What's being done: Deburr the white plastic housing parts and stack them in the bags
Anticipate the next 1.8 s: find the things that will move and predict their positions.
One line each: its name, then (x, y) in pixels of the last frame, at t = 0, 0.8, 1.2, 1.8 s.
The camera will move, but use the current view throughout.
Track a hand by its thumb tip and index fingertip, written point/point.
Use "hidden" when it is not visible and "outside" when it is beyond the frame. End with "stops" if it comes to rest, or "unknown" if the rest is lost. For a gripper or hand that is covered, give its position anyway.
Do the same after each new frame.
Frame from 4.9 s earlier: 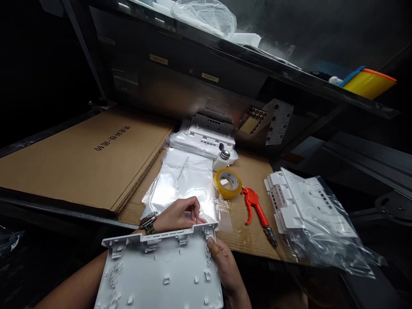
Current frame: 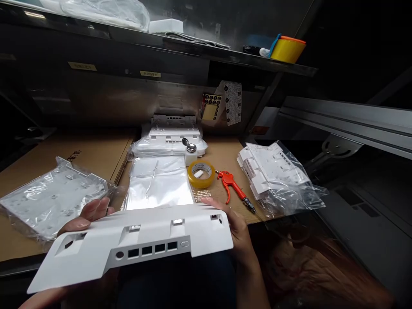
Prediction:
white plastic housing: (138, 239) (155, 237) (173, 240) (158, 228)
right hand: (213, 218)/(208, 200) (214, 221)/(206, 210) (223, 223)/(217, 211) (228, 216)/(223, 200)

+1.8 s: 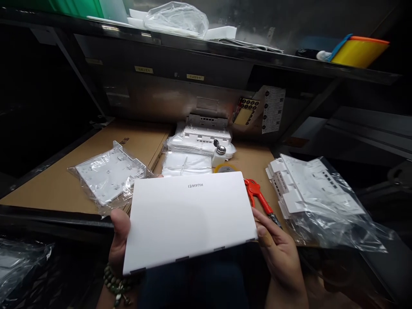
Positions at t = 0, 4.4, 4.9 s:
white plastic housing: (190, 219) (196, 206) (187, 215)
right hand: (257, 227)/(252, 209) (273, 227)/(270, 211) (256, 225)/(255, 211)

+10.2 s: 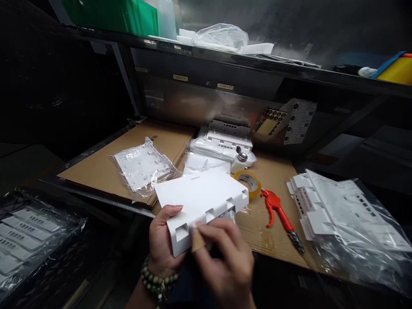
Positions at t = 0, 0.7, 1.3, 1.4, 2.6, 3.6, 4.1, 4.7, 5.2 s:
white plastic housing: (201, 203) (212, 212) (214, 212) (215, 212) (211, 195) (188, 199) (191, 210) (194, 221) (211, 215)
small white wipe: (195, 227) (276, 209) (301, 207) (296, 206) (219, 228) (258, 207) (267, 205) (262, 187) (215, 182)
left hand: (182, 204)/(189, 188) (152, 198)/(182, 194) unknown
right hand: (202, 234)/(198, 231) (280, 209)/(271, 205) (302, 214)/(305, 203) (298, 213)/(301, 202) (222, 235)/(219, 227) (266, 215)/(263, 206) (272, 208)/(267, 203) (273, 191)/(268, 184) (234, 193)/(228, 181)

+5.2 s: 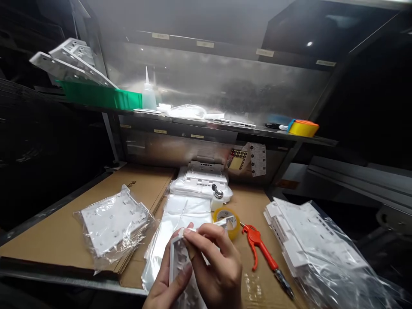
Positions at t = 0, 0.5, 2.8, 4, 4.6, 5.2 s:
white plastic housing: (187, 270) (195, 265) hidden outside (282, 308) outside
small white wipe: (182, 233) (220, 206) hidden hidden hidden hidden
left hand: (184, 258)/(175, 234) (179, 258)/(159, 238) unknown
right hand: (201, 240)/(192, 231) (222, 212)/(219, 208) unknown

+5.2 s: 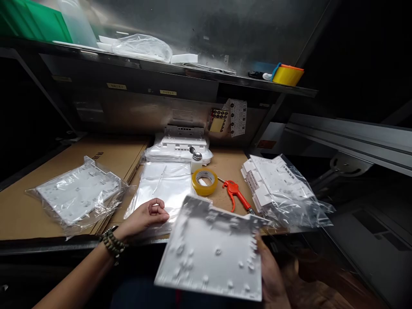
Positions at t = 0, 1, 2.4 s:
white plastic housing: (212, 249) (173, 282) (159, 278)
left hand: (169, 216)/(163, 210) (191, 236)/(190, 221) (187, 222)/(179, 209)
right hand: (251, 234)/(237, 229) (211, 243)/(196, 231) (201, 238)/(189, 223)

